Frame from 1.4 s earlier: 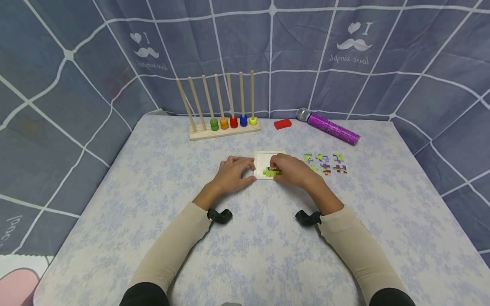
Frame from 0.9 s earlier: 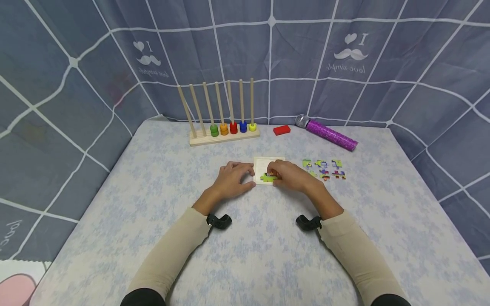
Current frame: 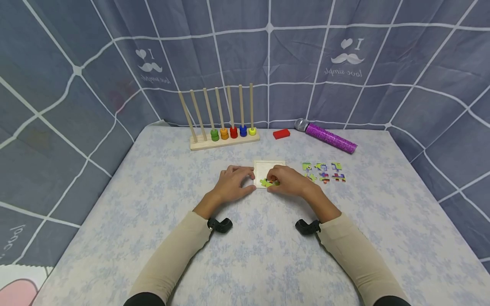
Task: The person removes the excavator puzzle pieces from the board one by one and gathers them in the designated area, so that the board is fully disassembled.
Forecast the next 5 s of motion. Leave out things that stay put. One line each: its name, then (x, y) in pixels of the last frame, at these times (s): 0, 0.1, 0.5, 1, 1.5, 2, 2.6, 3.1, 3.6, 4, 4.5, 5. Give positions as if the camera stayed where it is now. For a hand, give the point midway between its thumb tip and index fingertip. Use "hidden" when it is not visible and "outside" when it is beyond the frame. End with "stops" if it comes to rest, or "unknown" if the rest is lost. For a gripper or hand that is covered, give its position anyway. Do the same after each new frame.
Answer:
lime green puzzle piece: (266, 183) (266, 183) (266, 183) (286, 168) (342, 185) (327, 193) stops
right hand: (266, 187) (266, 187) (268, 187) (286, 171) (339, 186) (328, 196) (316, 186) (278, 183) stops

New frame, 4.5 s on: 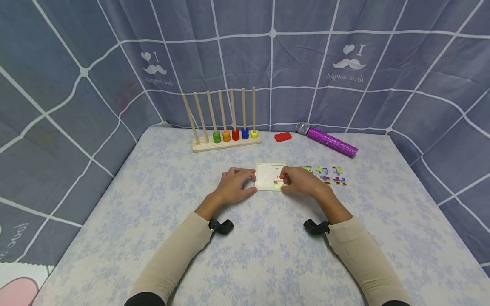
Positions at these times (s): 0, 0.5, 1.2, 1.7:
green and red corner puzzle piece: (279, 183) (280, 183) (334, 181) (342, 192)
right hand: (279, 186) (281, 185) (334, 185) (344, 196)

